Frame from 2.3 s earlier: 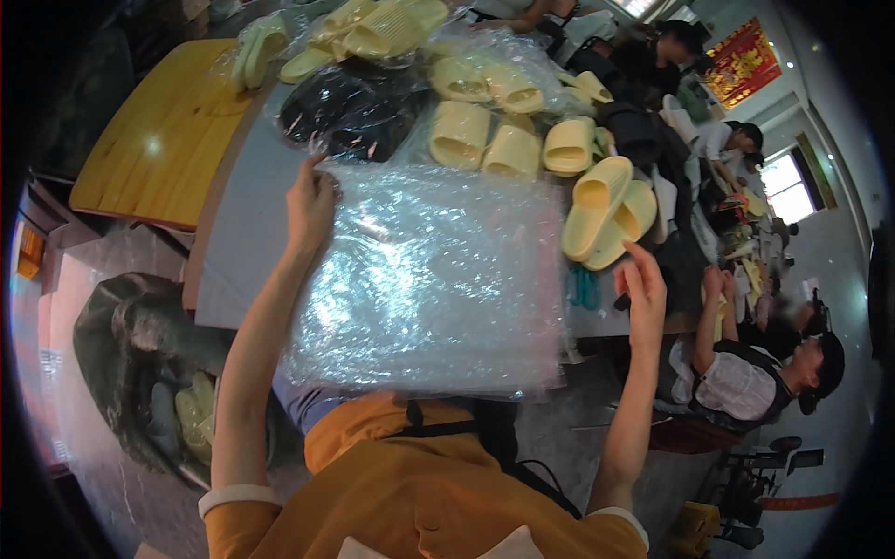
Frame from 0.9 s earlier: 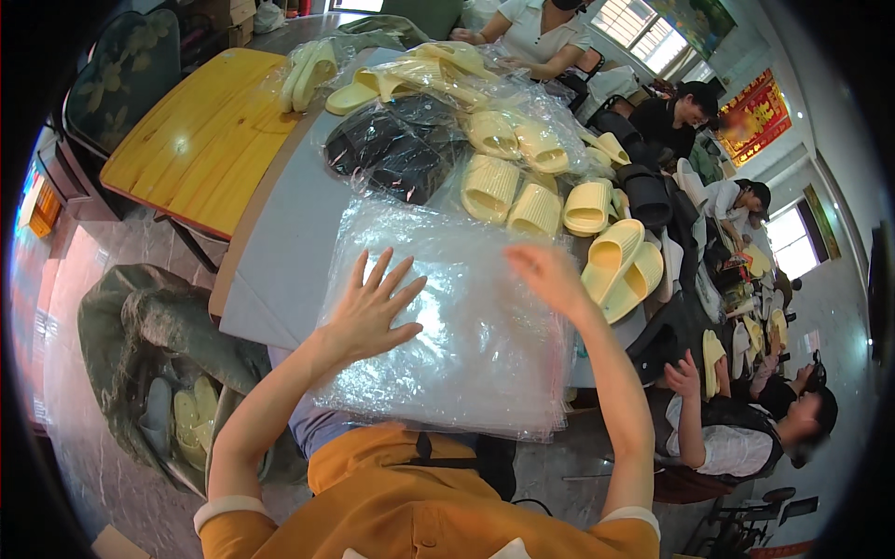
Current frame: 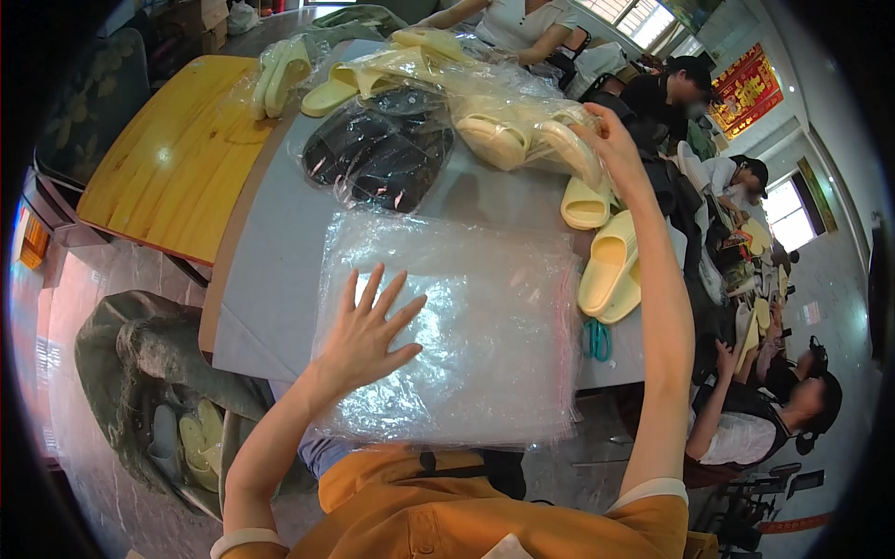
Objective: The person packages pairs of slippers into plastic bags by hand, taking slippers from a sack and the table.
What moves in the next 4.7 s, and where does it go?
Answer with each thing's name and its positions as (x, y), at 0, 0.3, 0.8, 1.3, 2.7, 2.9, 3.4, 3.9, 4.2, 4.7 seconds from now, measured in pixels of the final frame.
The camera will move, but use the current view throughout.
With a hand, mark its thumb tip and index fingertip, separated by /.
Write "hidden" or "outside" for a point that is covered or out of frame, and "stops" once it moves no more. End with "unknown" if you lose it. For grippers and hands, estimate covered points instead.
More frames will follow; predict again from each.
bagged pair of yellow slippers: (534, 143) (532, 277) (511, 306) (567, 324) (510, 326) (509, 331) (515, 303) stops
green woven sack: (161, 391) (161, 391) (161, 391) (161, 391) (161, 391) (161, 391) (179, 410) (160, 425) (176, 423) (186, 414)
right hand: (569, 130)/(583, 110) (570, 302)/(600, 228) (535, 362)/(561, 305) (584, 363)/(651, 317) (527, 372)/(537, 330) (531, 367)/(531, 334) (418, 365)/(396, 349) (248, 450)/(238, 455) (275, 403)/(263, 381) (301, 414)/(298, 413)

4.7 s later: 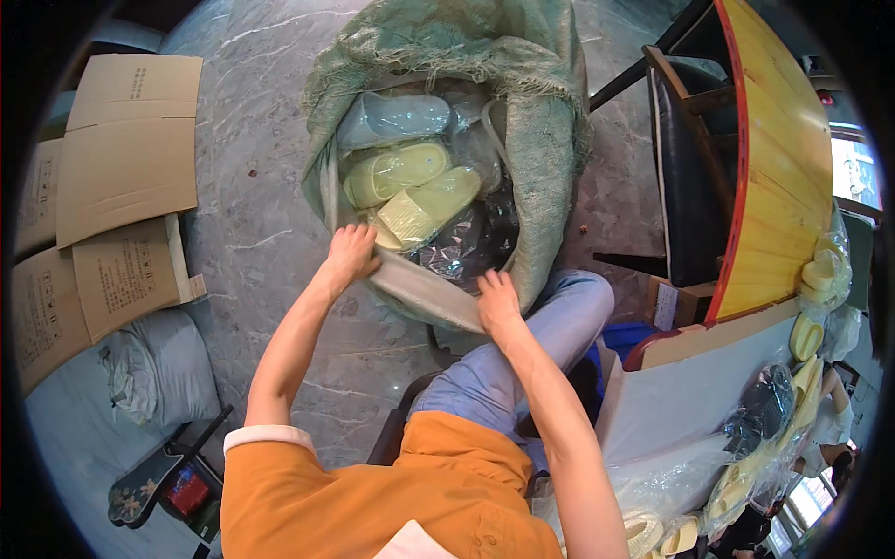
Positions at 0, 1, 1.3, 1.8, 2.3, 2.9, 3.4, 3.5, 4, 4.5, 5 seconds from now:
bunch of bagged yellow, blue and black slippers: (417, 189) (419, 204) (418, 205) (425, 218) (421, 224) (393, 236) (764, 338) (787, 404) (722, 508) (715, 480) (721, 498)
left hand: (375, 258)/(370, 235) (378, 210)/(379, 165) (379, 207)/(351, 152) (390, 222)/(407, 173) (385, 228)/(394, 204) (304, 254)/(310, 235) unknown
right hand: (485, 306)/(481, 293) (448, 298)/(480, 255) (449, 291)/(478, 249) (457, 263)/(452, 258) (455, 272)/(452, 259) (449, 307)/(431, 270) (716, 513)/(751, 455) (729, 525)/(754, 490) (696, 529)/(702, 526) (689, 535)/(693, 536) (754, 546)/(778, 545)

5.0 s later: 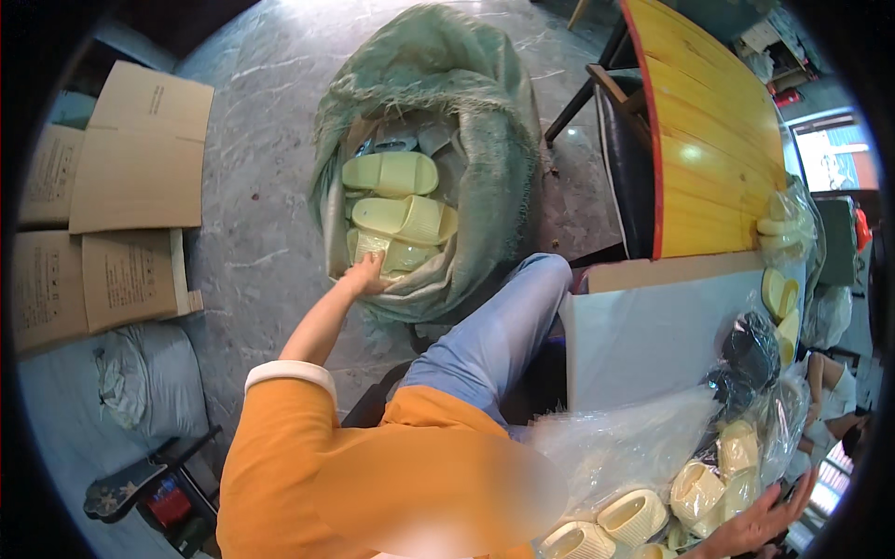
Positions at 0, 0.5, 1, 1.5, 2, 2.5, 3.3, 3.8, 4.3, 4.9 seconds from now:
green woven sack: (427, 165) (427, 165) (427, 165) (427, 165) (427, 165) (427, 165) (427, 165) (427, 165) (427, 165) (409, 174)
unbagged pair of yellow slippers: (399, 196) (403, 193) (406, 182) (697, 339) outside outside outside outside hidden hidden
left hand: (380, 282)/(377, 250) (415, 216)/(390, 192) (390, 198)/(389, 183) (522, 269)/(559, 267) outside outside (616, 436)/(630, 453) (610, 381)/(634, 402) (418, 187)/(428, 178) (436, 314)/(449, 296)
right hand: (777, 477)/(805, 467) (405, 303)/(398, 296) (464, 327)/(450, 294) (718, 395)/(782, 280) outside/(703, 544) outside outside outside outside (571, 343)/(540, 303)

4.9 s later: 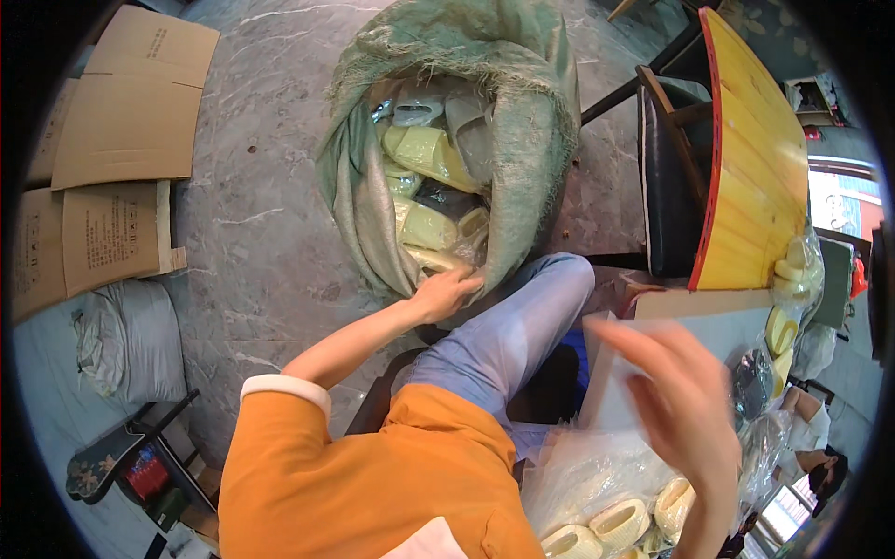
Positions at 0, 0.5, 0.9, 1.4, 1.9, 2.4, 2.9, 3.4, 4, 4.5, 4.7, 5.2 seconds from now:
green woven sack: (450, 147) (448, 142) (452, 124) (455, 144) (442, 178) (447, 171) (456, 156) (476, 153) (506, 154) (470, 153) stops
bunch of bagged pale yellow slippers: hidden hidden hidden hidden hidden (395, 217) (395, 217) (339, 164) (353, 171) (388, 182) stops
bagged pair of yellow slippers: hidden hidden hidden hidden hidden hidden (482, 170) (482, 170) (482, 170) (482, 170) (480, 180) (476, 203)
left hand: (455, 300)/(472, 282) (447, 316)/(480, 304) (448, 316)/(480, 308) (425, 206)/(440, 212) (369, 218)/(375, 211) (305, 183)/(304, 166) (350, 121)/(341, 99) (373, 171)/(381, 131) (388, 164)/(390, 145) (420, 202)/(427, 183) (428, 207)/(434, 185) (422, 210)/(432, 187)
right hand: (626, 379)/(610, 337) (538, 191)/(529, 163) (554, 153)/(571, 145) (509, 320)/(503, 312) (509, 367)/(507, 364) (605, 280)/(580, 255) (628, 157)/(606, 119) (705, 219)/(682, 165) (711, 205)/(698, 155) (573, 138)/(558, 116) (476, 175)/(472, 169) (490, 232)/(489, 214)

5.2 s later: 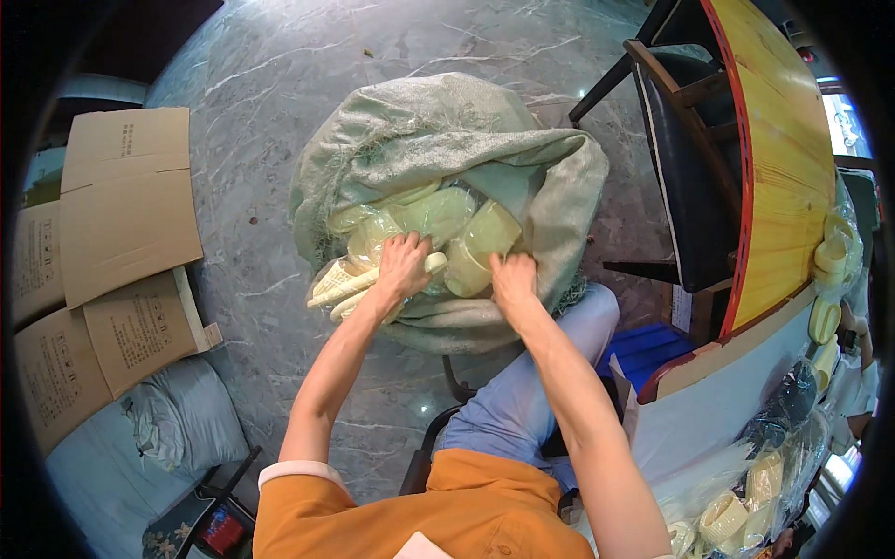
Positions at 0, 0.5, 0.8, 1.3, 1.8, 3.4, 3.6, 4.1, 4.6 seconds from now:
green woven sack: (447, 212) (447, 212) (447, 212) (447, 212) (447, 212) (447, 212) (424, 247) (411, 257) (449, 263)
bunch of bagged pale yellow slippers: (385, 252) (388, 276) (374, 240) hidden (825, 457) (791, 377) stops
bagged pair of yellow slippers: (480, 245) (473, 252) (518, 262) (786, 536) (776, 555) (804, 457) stops
left hand: (424, 270)/(428, 243) (405, 301)/(406, 270) (368, 342)/(354, 271) unknown
right hand: (501, 273)/(495, 255) (464, 287)/(456, 284) (463, 353)/(446, 329) unknown

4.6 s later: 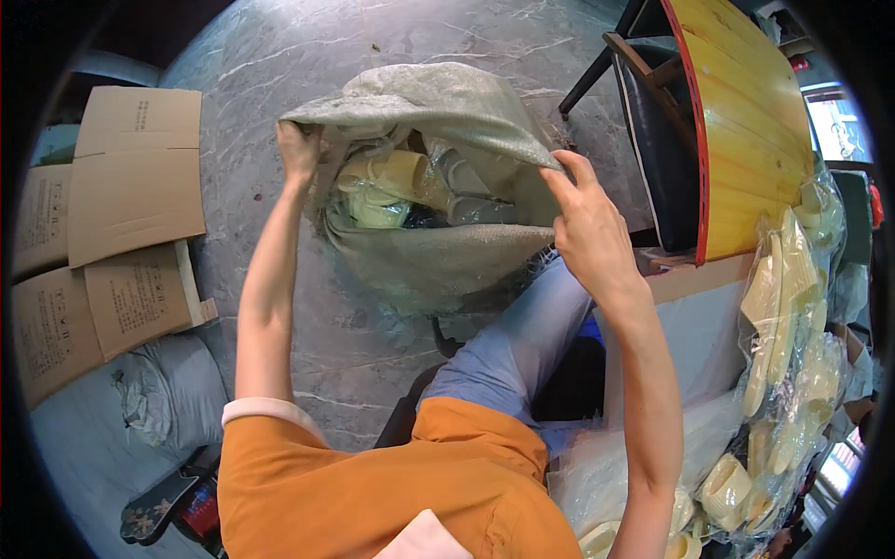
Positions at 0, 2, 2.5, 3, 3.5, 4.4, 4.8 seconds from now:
green woven sack: (434, 189) (483, 188) (467, 218) (455, 205) (455, 203) (476, 186) (475, 171)
left hand: (319, 123)/(305, 114) (391, 111)/(414, 111) (442, 174)/(444, 163) (409, 248)/(376, 197) (299, 180)/(306, 166) (324, 239)/(355, 210) (310, 170)/(340, 145)
right hand: (566, 211)/(551, 179) (594, 107)/(638, 60) (481, 158)/(466, 108) (483, 188)/(476, 187) (463, 133)/(458, 125) (437, 229)/(415, 189) (434, 248)/(419, 210)

